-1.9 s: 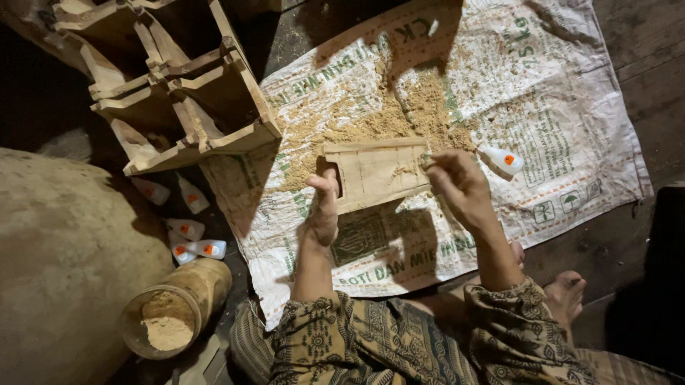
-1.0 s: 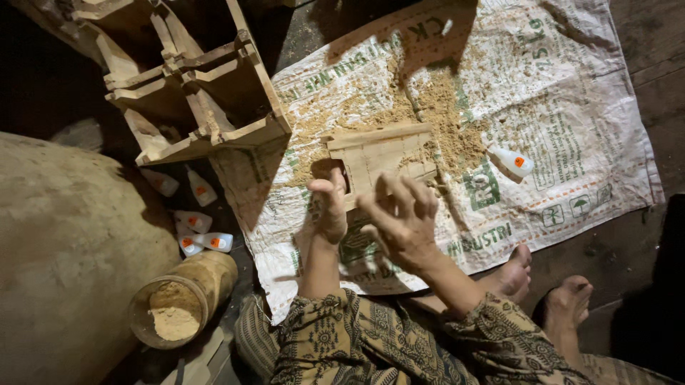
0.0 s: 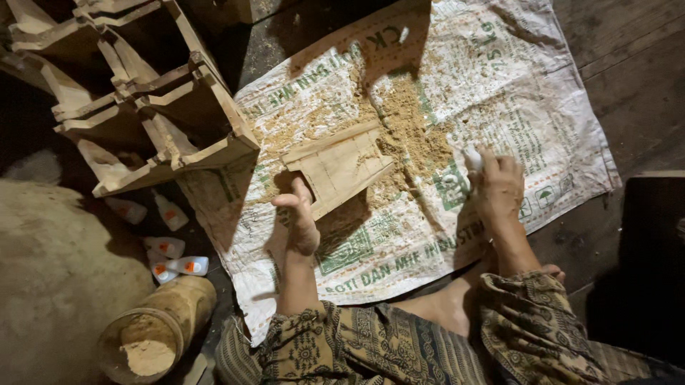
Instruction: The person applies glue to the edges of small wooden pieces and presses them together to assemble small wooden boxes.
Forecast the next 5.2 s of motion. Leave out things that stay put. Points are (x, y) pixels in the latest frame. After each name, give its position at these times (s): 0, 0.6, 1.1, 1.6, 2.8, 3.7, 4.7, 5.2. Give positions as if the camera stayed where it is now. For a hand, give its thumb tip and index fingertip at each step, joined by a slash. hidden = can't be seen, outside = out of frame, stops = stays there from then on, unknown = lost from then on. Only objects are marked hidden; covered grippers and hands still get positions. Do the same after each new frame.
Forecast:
small tapered wooden box: (337, 168) (344, 163) (342, 163) (341, 158) (346, 156) stops
small white glue bottle: (474, 161) (368, 205) (372, 210) (359, 208) (367, 210) (351, 226) (342, 226) (338, 227)
left hand: (302, 204)/(303, 188) (305, 199)/(302, 180) (304, 196)/(289, 188) (334, 193)/(303, 173) (308, 201)/(308, 178) (316, 196)/(319, 181) (307, 190)/(317, 172) (303, 191)/(322, 177)
right hand: (473, 176)/(481, 153) (366, 213)/(366, 202) (371, 217)/(368, 209) (361, 215)/(358, 203) (367, 217)/(373, 205) (352, 234)/(354, 220) (354, 223)/(350, 218) (351, 224)/(346, 221)

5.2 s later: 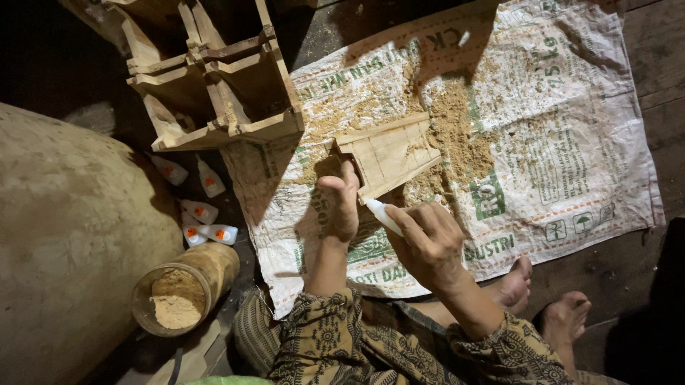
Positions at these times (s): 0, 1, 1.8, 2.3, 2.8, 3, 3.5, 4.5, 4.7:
small tapered wooden box: (387, 155) (386, 157) (388, 161) (386, 161) (388, 161) (386, 161) (383, 154) (360, 147) (359, 159)
small white glue bottle: (386, 216) (411, 205) (434, 195) (444, 193) (450, 188) (453, 187) (518, 168) (563, 152) (562, 146)
left hand: (338, 180)/(358, 169) (336, 185)/(352, 172) (339, 187)/(357, 168) (344, 187)/(355, 170) (342, 182)/(357, 164) (350, 184)/(355, 167) (378, 187)/(362, 166) (354, 172)/(341, 193) (334, 175)/(329, 171)
right hand: (391, 217)/(388, 213) (416, 208)/(415, 203) (434, 196)/(441, 193) (447, 195)/(452, 189) (454, 194)/(458, 188) (455, 194)/(461, 187) (517, 179)/(536, 172) (557, 153)/(596, 146) (551, 160)/(591, 158)

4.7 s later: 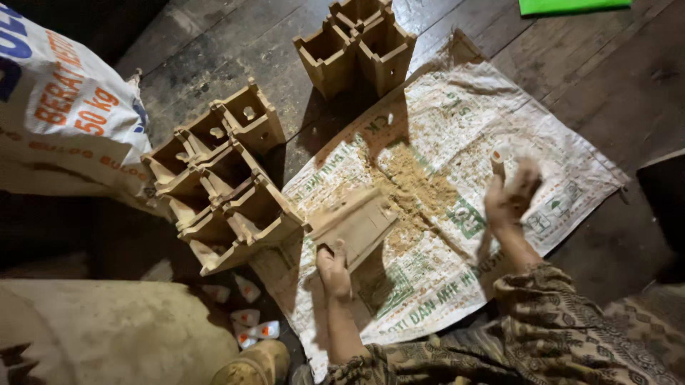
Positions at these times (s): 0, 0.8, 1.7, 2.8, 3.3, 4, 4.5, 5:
small tapered wooden box: (353, 227) (379, 276) (363, 290) (382, 254) (381, 261) (392, 254) (398, 252) (399, 253)
left hand: (338, 246)/(335, 245) (308, 304)/(345, 289) (355, 317)/(343, 316) (399, 264)/(343, 253) (381, 244)/(380, 234) (385, 234)/(377, 229) (392, 232)/(385, 228) (391, 233)/(384, 229)
right hand: (490, 170)/(512, 157) (406, 258)/(408, 258) (443, 201)/(437, 196) (431, 206)/(431, 207) (426, 215)/(429, 213) (413, 222)/(411, 220) (416, 221)/(413, 215) (417, 210)/(412, 210)

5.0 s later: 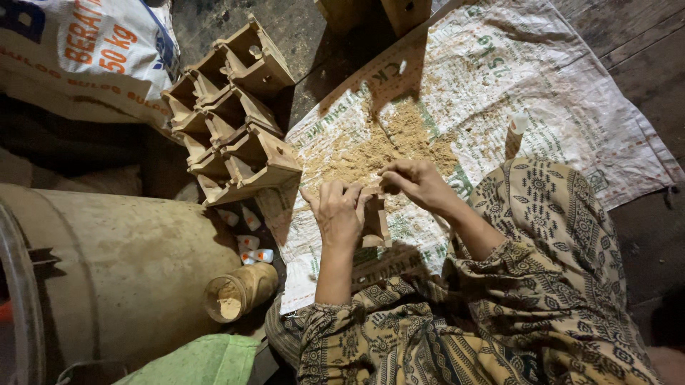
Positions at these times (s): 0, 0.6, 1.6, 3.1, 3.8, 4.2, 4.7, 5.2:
small tapered wooden box: (369, 217) (369, 218) (374, 218) (389, 221) (386, 221) (385, 222) (367, 223) (347, 225)
left hand: (365, 197)/(359, 192) (364, 197)/(359, 191) (353, 208)/(349, 185) (366, 213)/(362, 187) (361, 213)/(358, 189) (358, 215)/(356, 190) (347, 212)/(337, 194) (326, 220)/(315, 202)
right hand: (383, 182)/(381, 181) (375, 193)/(374, 180) (450, 155)/(453, 162) (362, 194)/(362, 185) (364, 195)/(361, 186) (363, 202)/(359, 187) (428, 175)/(430, 177) (417, 191)/(421, 187)

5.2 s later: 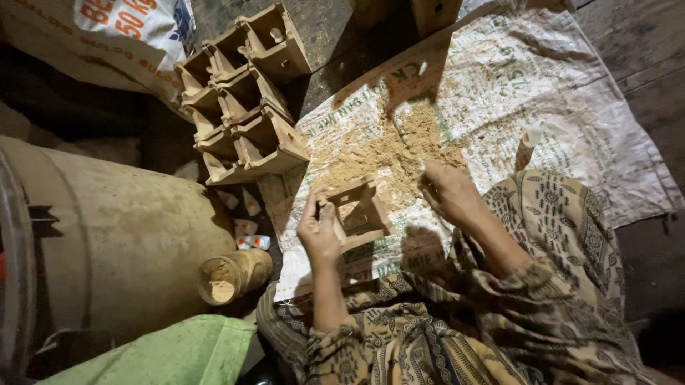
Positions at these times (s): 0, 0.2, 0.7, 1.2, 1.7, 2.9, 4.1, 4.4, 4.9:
small tapered wooden box: (355, 214) (337, 217) (314, 222) (341, 209) (344, 208) (344, 206) (358, 196) stops
left hand: (334, 206)/(326, 187) (318, 216)/(308, 201) (295, 221)/(284, 207) (315, 203)/(306, 188) (323, 199)/(314, 184) (322, 199)/(311, 185) (342, 192)/(329, 177) (339, 190)/(326, 176) (336, 192)/(325, 177)
right hand: (424, 190)/(428, 186) (433, 203)/(435, 199) (413, 204)/(413, 202) (381, 211)/(382, 213) (387, 215)/(380, 216) (445, 189)/(438, 186) (366, 216)/(367, 220) (370, 222)/(364, 223) (377, 224)/(365, 223)

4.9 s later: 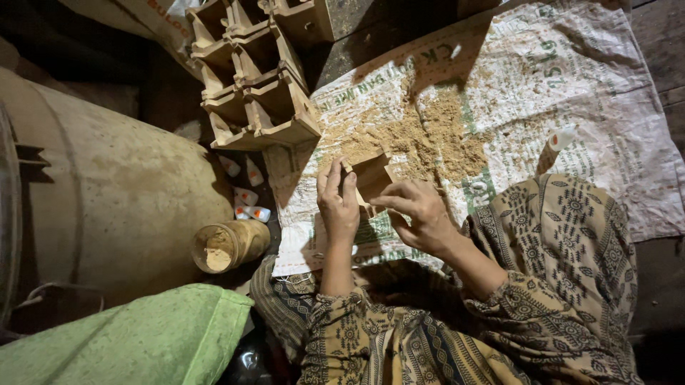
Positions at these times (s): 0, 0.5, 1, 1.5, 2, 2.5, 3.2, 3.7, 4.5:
small tapered wooden box: (370, 182) (368, 185) (367, 189) (362, 189) (363, 189) (350, 197) (353, 194) (356, 195) (360, 195)
small white glue bottle: (562, 139) (562, 139) (562, 139) (562, 139) (562, 139) (534, 161) (504, 169) (422, 208) (412, 212)
left hand: (352, 174)/(343, 156) (348, 174)/(339, 157) (345, 177)/(333, 160) (337, 179)/(330, 161) (336, 177)/(330, 161) (327, 184)/(318, 168) (325, 186)/(319, 169) (327, 187)/(321, 170) (332, 186)/(326, 169)
right hand: (391, 213)/(380, 210) (401, 212)/(390, 213) (434, 190)/(435, 189) (414, 199)/(420, 201) (415, 213)/(402, 207) (520, 166)/(514, 164) (501, 176)/(498, 162) (430, 216)/(426, 204) (424, 216)/(417, 210)

